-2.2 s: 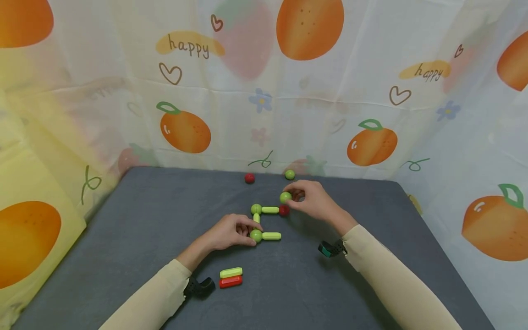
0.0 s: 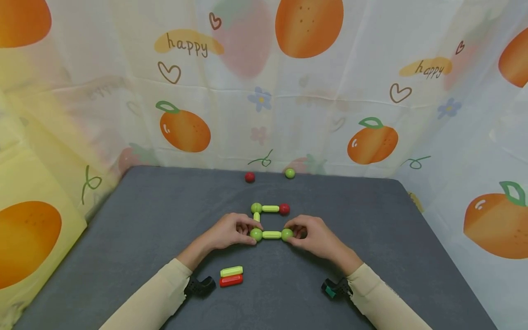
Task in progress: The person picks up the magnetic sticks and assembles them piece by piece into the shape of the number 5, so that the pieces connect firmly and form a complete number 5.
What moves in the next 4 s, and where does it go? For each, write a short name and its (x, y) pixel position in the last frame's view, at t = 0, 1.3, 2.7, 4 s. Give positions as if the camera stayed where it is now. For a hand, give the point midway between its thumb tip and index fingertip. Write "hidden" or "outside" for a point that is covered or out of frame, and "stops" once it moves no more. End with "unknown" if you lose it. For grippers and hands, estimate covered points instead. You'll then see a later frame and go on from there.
yellow-green magnetic stick: (232, 271) (231, 270) (287, 251) (289, 248)
left hand: (255, 236) (227, 270) (284, 253) (281, 237)

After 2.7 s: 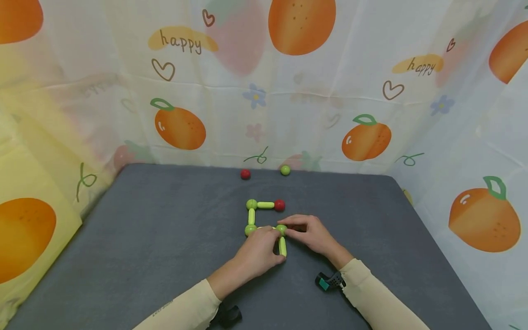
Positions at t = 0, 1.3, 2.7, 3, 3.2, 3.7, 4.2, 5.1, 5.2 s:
green magnetic ball: (285, 170) (285, 170) (287, 169) (287, 171) (285, 172) (286, 173) (275, 202) (284, 263) (284, 262)
left hand: (279, 249) (275, 234) (281, 168) (284, 172) (284, 174) (282, 173) (273, 203) (280, 264) (281, 263)

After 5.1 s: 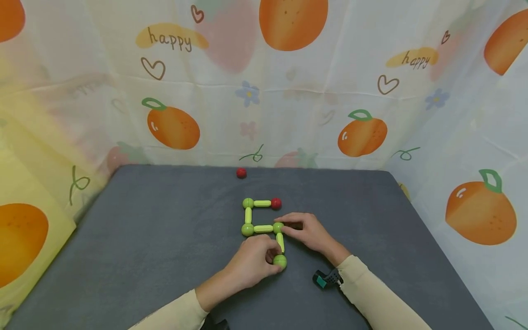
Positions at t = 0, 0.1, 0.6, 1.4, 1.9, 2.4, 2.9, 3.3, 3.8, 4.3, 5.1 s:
red magnetic stick: (224, 277) (224, 277) (224, 277) (224, 277) (224, 276) (248, 260) (260, 260) stops
red magnetic ball: (241, 172) (241, 172) (241, 172) (241, 172) (241, 172) (241, 172) (241, 172) (241, 172) (241, 172) (242, 172) (244, 194)
left hand: (276, 263) (277, 262) (279, 261) (233, 256) (220, 279) (244, 262) (258, 262) (260, 261) (247, 212) (237, 169) (242, 191)
right hand: (273, 224) (273, 224) (273, 224) (286, 227) (274, 259) stops

